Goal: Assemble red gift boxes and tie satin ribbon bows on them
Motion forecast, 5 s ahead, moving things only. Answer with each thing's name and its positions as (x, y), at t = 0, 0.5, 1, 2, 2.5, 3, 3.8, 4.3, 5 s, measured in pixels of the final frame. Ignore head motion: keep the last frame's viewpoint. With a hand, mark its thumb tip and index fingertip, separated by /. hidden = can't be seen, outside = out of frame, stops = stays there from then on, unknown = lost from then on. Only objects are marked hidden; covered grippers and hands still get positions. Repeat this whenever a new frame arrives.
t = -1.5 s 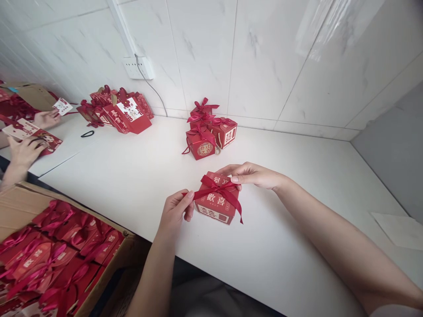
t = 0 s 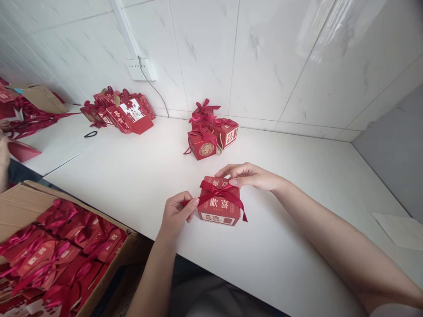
red gift box with Chinese characters and ribbon bow: (220, 201) (221, 201) (222, 202) (220, 202) (218, 202) (215, 201) (209, 196) (218, 202) (222, 204)
left hand: (197, 198)/(190, 212) (196, 199)/(189, 215) (199, 205)/(194, 219) (209, 190)/(210, 185) (210, 184)/(200, 191) (213, 178)/(202, 188) (185, 178)/(191, 195) (199, 202)/(193, 214) (199, 209)/(191, 218)
right hand: (231, 183)/(235, 189) (229, 185)/(238, 192) (229, 178)/(233, 187) (245, 212)/(249, 216) (245, 213)/(253, 216) (247, 219)/(248, 224) (229, 175)/(224, 175) (227, 183)/(230, 193) (227, 184)/(223, 192)

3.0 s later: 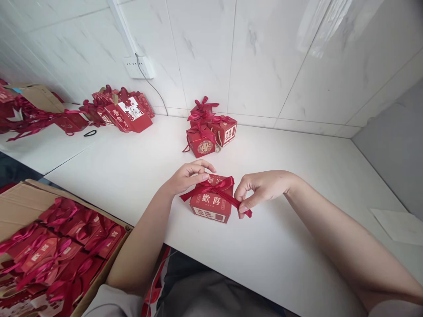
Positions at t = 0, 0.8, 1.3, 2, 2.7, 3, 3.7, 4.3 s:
red gift box with Chinese characters and ribbon bow: (212, 198) (206, 193) (215, 199) (219, 201) (225, 203) stops
left hand: (210, 175)/(200, 186) (183, 176)/(189, 192) (196, 199)/(191, 211) (196, 206)/(189, 215) (187, 188)/(191, 185) (223, 191)/(222, 190) (224, 195)/(223, 195) (208, 187)/(209, 184)
right hand: (243, 215)/(245, 220) (226, 172)/(222, 172) (223, 180)/(227, 190) (224, 181)/(220, 189) (228, 177)/(234, 188) (233, 184)/(239, 190) (232, 188)/(237, 193) (237, 178)/(232, 184)

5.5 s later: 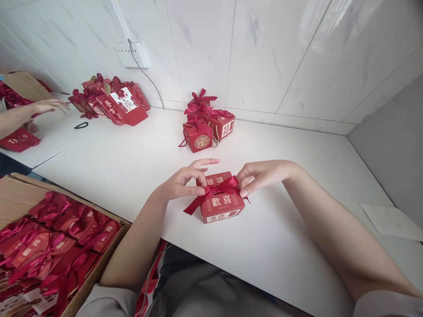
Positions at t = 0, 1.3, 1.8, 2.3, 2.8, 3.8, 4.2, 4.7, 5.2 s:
red gift box with Chinese characters and ribbon bow: (221, 197) (214, 195) (214, 196) (218, 197) (217, 197) (211, 194) (214, 196) (217, 198) (217, 199)
left hand: (207, 191)/(202, 194) (206, 177)/(209, 186) (208, 176)/(203, 189) (207, 177)/(213, 188) (207, 179)/(198, 191) (205, 185)/(195, 191) (215, 187)/(215, 187) (214, 190)/(211, 183) (209, 200)/(207, 172)
right hand: (243, 198)/(246, 200) (230, 197)/(246, 196) (235, 204)/(243, 206) (250, 199)/(244, 190) (229, 185)/(237, 191) (229, 188)/(238, 194) (226, 180)/(245, 186) (225, 173)/(241, 183) (217, 179)/(215, 184)

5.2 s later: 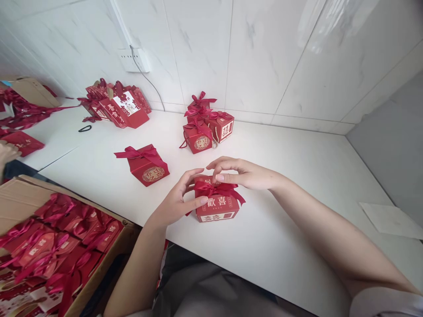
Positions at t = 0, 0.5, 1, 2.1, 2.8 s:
red gift box with Chinese characters and ribbon bow: (216, 198) (226, 204) (223, 196) (224, 169) (218, 156)
left hand: (209, 199)/(206, 172) (216, 205)/(213, 170) (216, 199)/(215, 177) (219, 190)/(210, 154) (212, 163)/(206, 135)
right hand: (216, 179)/(214, 184) (220, 173)/(213, 191) (228, 157)/(211, 174) (241, 140)/(226, 152) (233, 170)/(226, 144)

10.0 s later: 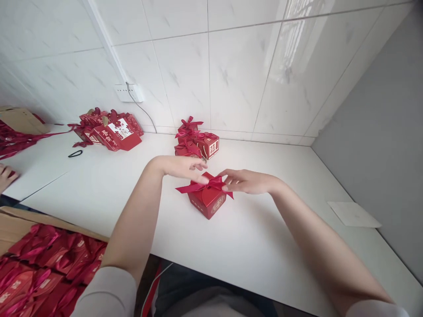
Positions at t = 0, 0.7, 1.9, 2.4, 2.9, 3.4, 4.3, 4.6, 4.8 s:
red gift box with gold emblem and satin ribbon: (208, 195) (210, 192) (203, 196) (204, 194) (210, 203) (214, 194) (214, 200) (215, 197) (214, 184)
left hand: (202, 181)/(208, 167) (201, 184)/(200, 181) (155, 156)/(155, 153) (200, 188)/(190, 185) (202, 197)/(197, 194) (206, 190)/(201, 195) (201, 186)/(197, 195) (193, 174)/(188, 186) (196, 171)/(197, 176)
right hand: (224, 188)/(217, 181) (225, 182)/(226, 187) unknown

